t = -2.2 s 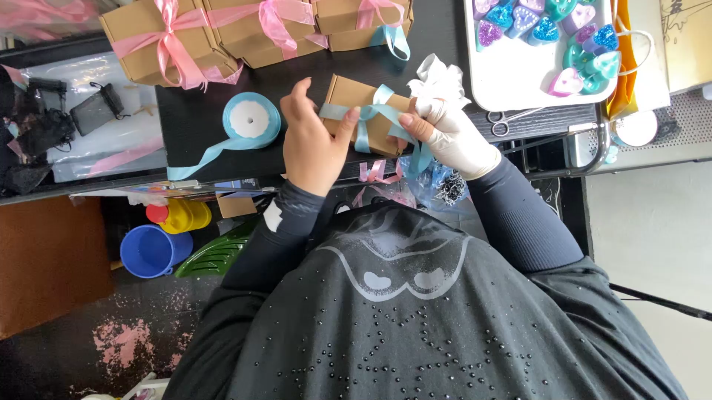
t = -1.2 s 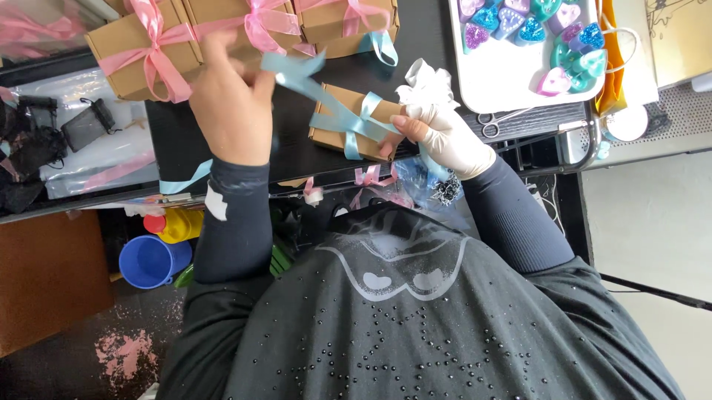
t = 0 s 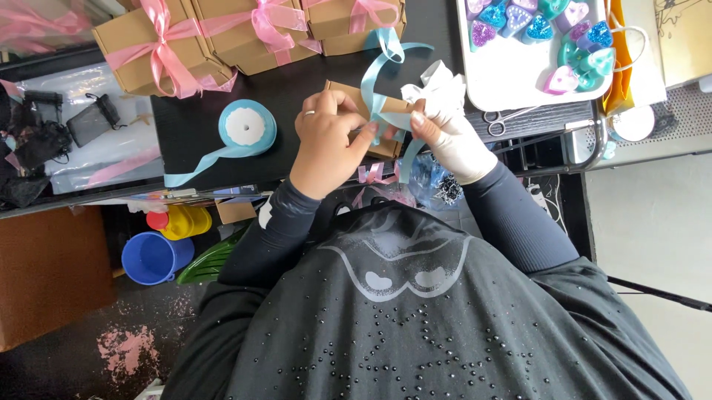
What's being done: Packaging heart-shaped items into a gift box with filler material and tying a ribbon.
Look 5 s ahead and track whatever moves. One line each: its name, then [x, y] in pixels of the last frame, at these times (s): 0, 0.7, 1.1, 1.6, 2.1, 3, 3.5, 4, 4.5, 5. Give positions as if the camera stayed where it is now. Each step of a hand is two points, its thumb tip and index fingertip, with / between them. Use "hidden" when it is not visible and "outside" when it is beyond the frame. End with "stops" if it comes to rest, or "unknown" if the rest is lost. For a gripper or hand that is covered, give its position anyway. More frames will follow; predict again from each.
small closed cardboard gift box: [366, 118] [365, 117] [365, 115] [370, 117] [368, 130] [373, 129] stops
light blue ribbon piece: [376, 114] [375, 118] [376, 118] [390, 127] [378, 143] [369, 144] [368, 146] [367, 145] [366, 143] [361, 142]
left hand: [374, 131]/[362, 133] [369, 123]/[358, 126] [368, 121]/[358, 126] [365, 130]/[360, 128] [379, 150]/[368, 131] [330, 148]/[319, 158] [332, 156]/[318, 172] [356, 189]/[348, 190] [331, 152]/[341, 173] [359, 183]/[343, 188]
right hand: [413, 117]/[408, 135] [369, 165]/[377, 147] [366, 182]/[386, 143] [438, 226]/[431, 204] [379, 173]/[396, 127] [408, 147]/[397, 136] [414, 164]/[378, 149] [400, 166]/[367, 140] [396, 168]/[362, 136] [387, 170]/[360, 137]

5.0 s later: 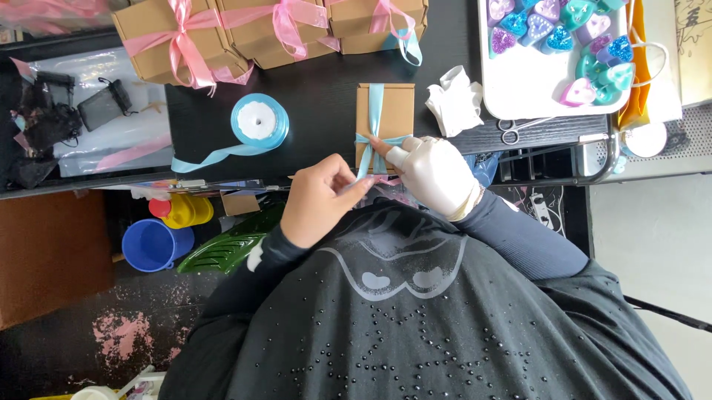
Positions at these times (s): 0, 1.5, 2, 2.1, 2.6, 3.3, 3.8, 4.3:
small closed cardboard gift box: [385, 128] [386, 127] [385, 126] [384, 126] [378, 131] [376, 134] [382, 147] [390, 157]
light blue ribbon piece: [372, 140] [374, 140] [373, 140] [373, 140] [371, 147] [373, 153] [378, 158] [388, 170]
left hand: [367, 182]/[351, 186] [352, 206]/[348, 193] [356, 184]/[360, 180] [355, 187]/[362, 183] [344, 193]/[350, 194] [371, 161]/[378, 155] [376, 154]/[374, 156] [382, 174]/[383, 140]
right hand: [395, 170]/[371, 135] [401, 166]/[373, 137] [401, 165]/[371, 136] [404, 164]/[370, 135] [402, 164]/[389, 160] [407, 167]/[390, 158] [410, 166]/[406, 134] [432, 132]/[418, 111]

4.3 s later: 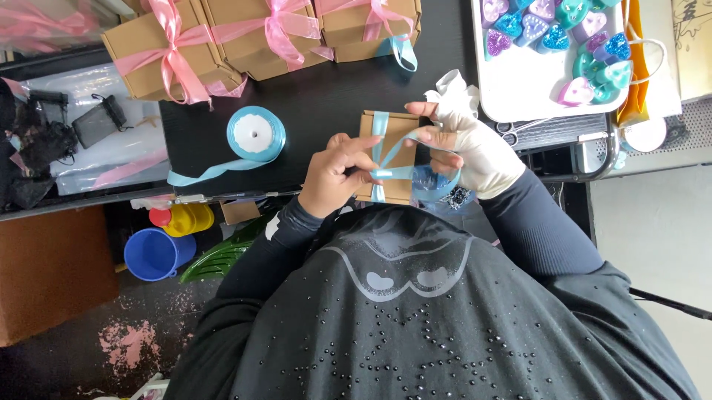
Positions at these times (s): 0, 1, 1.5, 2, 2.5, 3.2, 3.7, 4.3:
small closed cardboard gift box: [386, 157] [380, 146] [383, 153] [384, 150] [390, 133] [389, 134] [387, 135] [388, 140]
light blue ribbon piece: [384, 170] [377, 159] [381, 161] [378, 161] [385, 150] [384, 153] stops
left hand: [379, 174]/[378, 140] [377, 159]/[383, 147] [382, 164]/[386, 143] [378, 164]/[369, 130] [336, 151]/[318, 131] [346, 158]/[338, 143] stops
right hand: [427, 131]/[412, 110] [393, 157]/[410, 133] [393, 166]/[400, 136] [391, 155]/[399, 158] [416, 138]/[426, 146] [415, 154]/[421, 150] [406, 166]/[417, 154] [428, 138]/[425, 148]

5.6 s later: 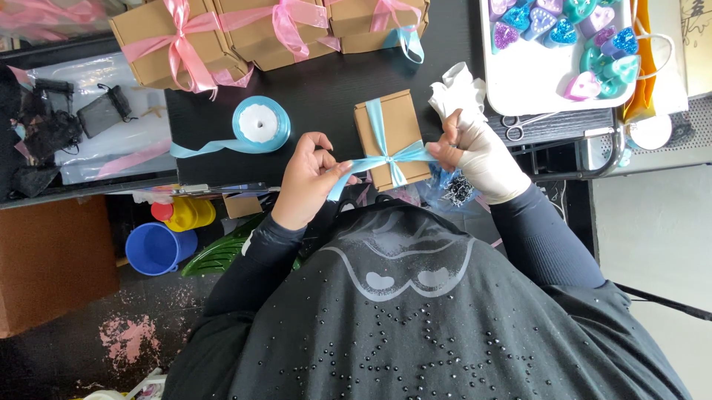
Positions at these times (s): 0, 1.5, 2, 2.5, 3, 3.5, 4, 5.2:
small closed cardboard gift box: [393, 140] [409, 49] hidden hidden hidden hidden hidden hidden
light blue ribbon piece: [388, 159] [437, 69] hidden hidden hidden hidden hidden hidden
open cardboard box with lid flaps: hidden hidden hidden hidden [307, 150] [309, 152] [365, 179] [375, 57]
left hand: [347, 164]/[334, 146] [339, 162]/[341, 153] [338, 159]/[340, 148] [328, 171]/[329, 169] [299, 144]/[266, 144] [308, 150]/[304, 153] [381, 216]/[379, 218] [371, 121]/[325, 56]
right hand: [431, 147]/[449, 138] [416, 106]/[425, 1] unknown

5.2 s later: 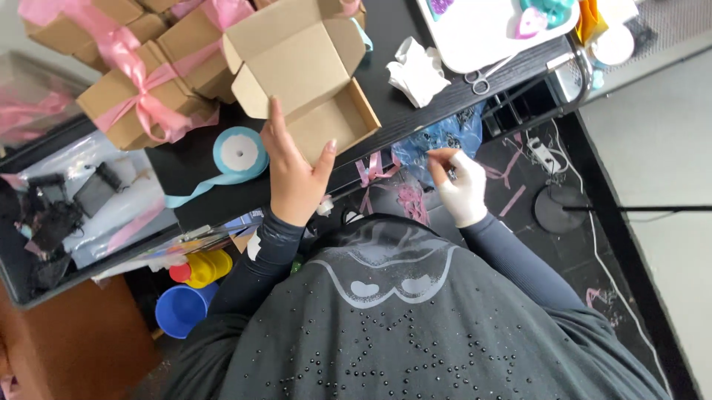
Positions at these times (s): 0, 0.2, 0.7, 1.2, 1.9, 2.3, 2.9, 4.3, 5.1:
open cardboard box with lid flaps: [309, 94] [310, 91] [329, 67] stops
bunch of black and white shredded paper: hidden hidden hidden hidden hidden hidden [425, 138] [585, 144] [419, 179]
blue plastic bag of shredded paper: [439, 142] [439, 142] [455, 140] [455, 124] [430, 138] [423, 140] [428, 149] [436, 148] [461, 120]
left hand: [333, 145]/[273, 101] [329, 136]/[271, 96] [333, 193]/[329, 177] [389, 146]/[392, 141] [367, 146]/[370, 142] [356, 142]/[352, 141] [406, 126]/[403, 125] [410, 122]/[414, 125] [410, 150]/[432, 110]
right hand: [433, 160]/[433, 153] [430, 166]/[439, 154] [415, 143]/[425, 138] [390, 165]/[389, 152] [444, 145]/[450, 140] [431, 119]/[434, 110] [440, 134]/[433, 123] [600, 126]/[578, 131] [420, 169]/[407, 152]

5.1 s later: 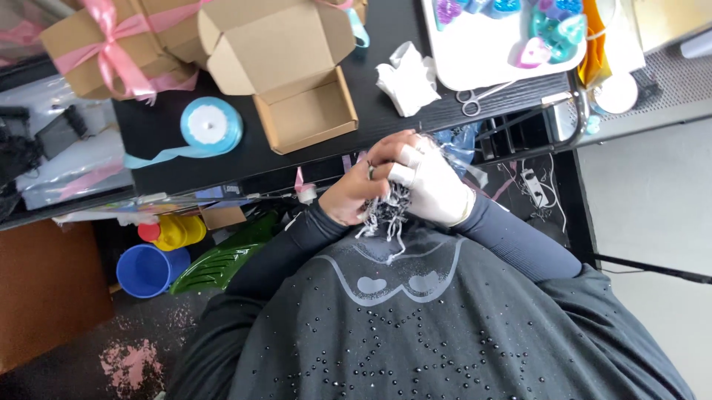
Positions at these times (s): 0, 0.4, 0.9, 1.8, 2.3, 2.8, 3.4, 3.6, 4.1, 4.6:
open cardboard box with lid flaps: [291, 80] [291, 80] [291, 80] [291, 80] [291, 80] [291, 80] [314, 88] [308, 92] stops
bunch of black and white shredded paper: [385, 206] [342, 181] [314, 155] [347, 140] [330, 164] [331, 147] [327, 116] [326, 121] stops
left hand: [379, 175]/[411, 136] [361, 181]/[352, 157] [313, 137]/[286, 107] [331, 128]/[365, 100] [289, 137]/[331, 86] [348, 151]/[355, 132] [323, 138]/[327, 93] [323, 151]/[311, 135] [329, 168]/[311, 145] [338, 159]/[321, 140]
right hand: [390, 194]/[377, 176] [371, 191]/[364, 153] [354, 198]/[359, 155] [324, 221]/[294, 179] [335, 212]/[326, 129] [323, 187]/[319, 94] [364, 158]/[369, 134] [359, 164]/[358, 136] [359, 162]/[349, 133] [354, 160]/[351, 139]

